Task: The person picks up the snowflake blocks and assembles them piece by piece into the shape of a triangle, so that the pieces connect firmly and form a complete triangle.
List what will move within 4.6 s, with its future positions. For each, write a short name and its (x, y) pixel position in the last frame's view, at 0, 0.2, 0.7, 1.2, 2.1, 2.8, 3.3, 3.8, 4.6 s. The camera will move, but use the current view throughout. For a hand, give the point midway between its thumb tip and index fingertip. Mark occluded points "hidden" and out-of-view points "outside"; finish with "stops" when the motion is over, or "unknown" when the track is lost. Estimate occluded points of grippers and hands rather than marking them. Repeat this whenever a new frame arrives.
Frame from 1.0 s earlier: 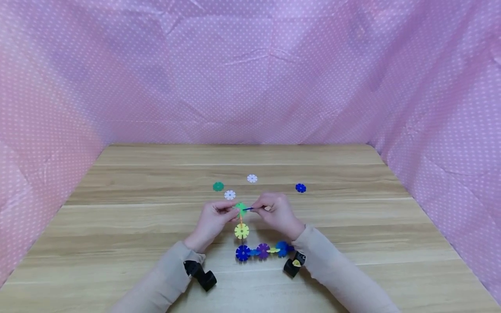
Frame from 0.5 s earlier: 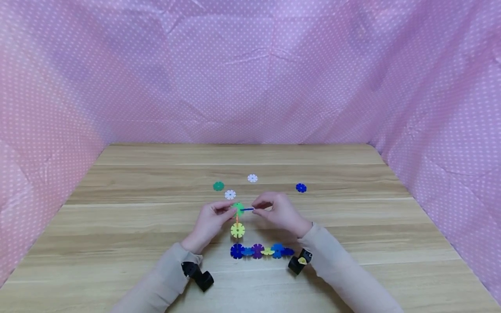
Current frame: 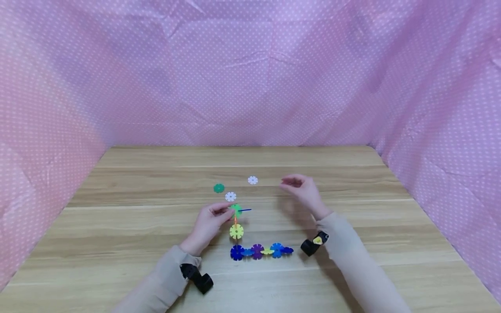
dark blue snowflake block: (301, 189) (301, 189) (301, 188) (304, 187) (288, 195) (262, 207) (257, 209) stops
right hand: (280, 185) (293, 179) (298, 188) (298, 190) (288, 197) (261, 212) (257, 211) (255, 209) (255, 214)

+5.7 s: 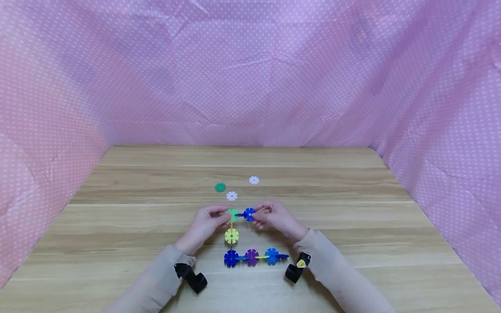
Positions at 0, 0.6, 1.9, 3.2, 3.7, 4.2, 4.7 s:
multicolored snowflake block assembly: (232, 236) (203, 228) (198, 227) (222, 227) (224, 227) (227, 229) (228, 233)
dark blue snowflake block: (250, 214) (221, 205) (216, 204) (239, 205) (242, 206) (245, 207) (246, 210)
light blue snowflake block: hidden (218, 213) (229, 212) (251, 202) (254, 203) (255, 204) (256, 207)
left hand: (228, 214) (198, 207) (192, 206) (218, 206) (221, 206) (224, 208) (224, 213)
right hand: (250, 217) (236, 206) (224, 213) (249, 204) (250, 207) (253, 207) (253, 210)

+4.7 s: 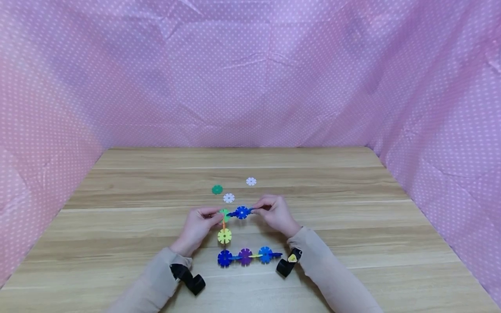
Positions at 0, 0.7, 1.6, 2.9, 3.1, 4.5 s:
multicolored snowflake block assembly: (225, 237) (224, 235) (223, 237) (214, 236) stops
dark blue snowflake block: (243, 212) (241, 212) (241, 215) (232, 213) stops
light blue snowflake block: (253, 210) (252, 209) (251, 213) (242, 212) stops
white snowflake block: (251, 181) (251, 181) (251, 181) (249, 182) (250, 184) (261, 202)
left hand: (221, 215) (220, 215) (220, 216) (210, 215) stops
right hand: (250, 212) (247, 213) (247, 217) (246, 192) (246, 194) (256, 206)

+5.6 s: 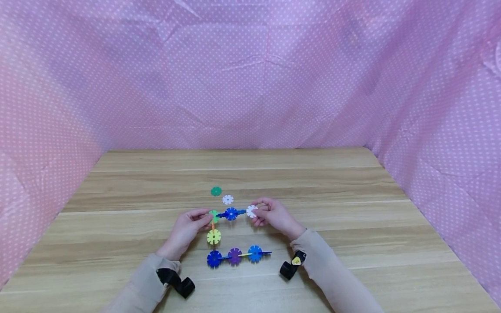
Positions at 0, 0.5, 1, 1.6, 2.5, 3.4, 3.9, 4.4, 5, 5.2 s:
multicolored snowflake block assembly: (214, 237) (214, 236) (215, 236) (215, 237) (215, 235) (199, 239) (196, 242) (192, 242) (189, 242) (188, 243)
dark blue snowflake block: (231, 214) (230, 212) (230, 212) (231, 215) (233, 213) (217, 211) (212, 214) (204, 213) (200, 213) (200, 212)
light blue snowflake block: (241, 212) (240, 210) (241, 210) (242, 214) (242, 212) (227, 212) (220, 213) (216, 211) stops
white snowflake block: (252, 211) (251, 209) (250, 209) (250, 212) (250, 211) (235, 212) (229, 212) (225, 209) stops
left hand: (209, 216) (209, 216) (209, 216) (211, 218) (211, 215) (221, 207) (221, 215) (216, 216) (213, 216) (211, 216)
right hand: (249, 211) (249, 210) (247, 210) (247, 212) (247, 210) (232, 212) (227, 211) (230, 196) (224, 202) (225, 204)

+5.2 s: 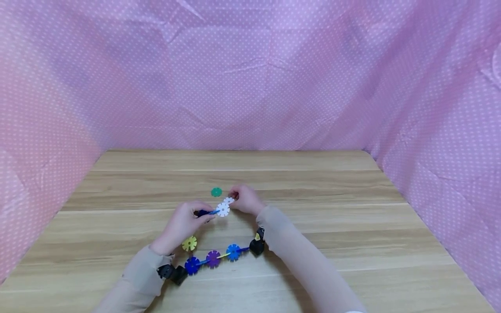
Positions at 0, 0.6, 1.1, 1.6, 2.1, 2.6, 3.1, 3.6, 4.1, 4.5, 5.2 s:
multicolored snowflake block assembly: (189, 243) (191, 244) (197, 242) (199, 243) (202, 246) (203, 247) (204, 248) (203, 250) (201, 248) (203, 251) (189, 249)
dark blue snowflake block: (201, 213) (202, 213) (208, 212) (211, 213) (214, 216) (216, 218) (217, 222) (217, 224) (215, 223) (217, 225) (201, 220)
light blue snowflake block: (214, 212) (216, 211) (221, 211) (223, 211) (224, 213) (226, 213) (226, 214) (226, 216) (225, 216) (226, 217) (210, 213)
white snowflake block: (223, 210) (224, 210) (229, 208) (231, 208) (233, 209) (233, 209) (234, 210) (234, 213) (233, 214) (234, 215) (219, 210)
white snowflake block: (229, 201) (233, 202) (243, 204) (246, 203) (243, 203) (245, 203) (244, 205) (244, 208) (243, 209) (244, 210) (229, 204)
left hand: (213, 217) (213, 217) (218, 217) (222, 214) (223, 216) (223, 218) (224, 220) (223, 221) (223, 221) (224, 222) (207, 219)
right hand: (226, 204) (230, 206) (238, 209) (243, 204) (243, 204) (245, 203) (244, 206) (243, 211) (242, 212) (242, 212) (236, 203)

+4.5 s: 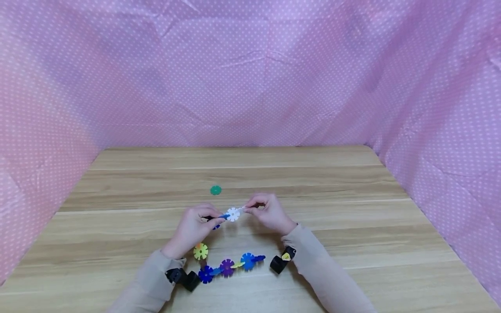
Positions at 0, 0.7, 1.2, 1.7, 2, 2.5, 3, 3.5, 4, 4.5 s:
multicolored snowflake block assembly: (201, 251) (187, 250) (172, 250) (170, 251) (171, 251) (172, 252) (179, 250) (197, 243) (211, 240) (240, 247)
dark blue snowflake block: (215, 225) (199, 220) (183, 219) (181, 220) (182, 220) (184, 221) (189, 219) (197, 215) (206, 214) (224, 224)
light blue snowflake block: (225, 217) (208, 212) (192, 212) (190, 212) (191, 212) (194, 213) (198, 211) (203, 205) (211, 202) (226, 213)
white snowflake block: (233, 214) (217, 210) (200, 208) (198, 208) (199, 209) (202, 209) (207, 208) (209, 199) (215, 195) (227, 205)
white snowflake block: (243, 209) (227, 203) (211, 201) (208, 201) (209, 202) (211, 204) (215, 202) (215, 191) (219, 185) (228, 194)
green snowflake block: (215, 190) (215, 190) (215, 190) (217, 194) (229, 199) (245, 203) (250, 205) (255, 206) (260, 198) (262, 192)
left hand: (223, 221) (205, 219) (188, 218) (186, 218) (186, 219) (189, 220) (194, 217) (199, 209) (206, 203) (221, 210)
right hand: (241, 211) (235, 201) (215, 198) (213, 206) (224, 209) (241, 212) (243, 210) (249, 206) (255, 199) (258, 191)

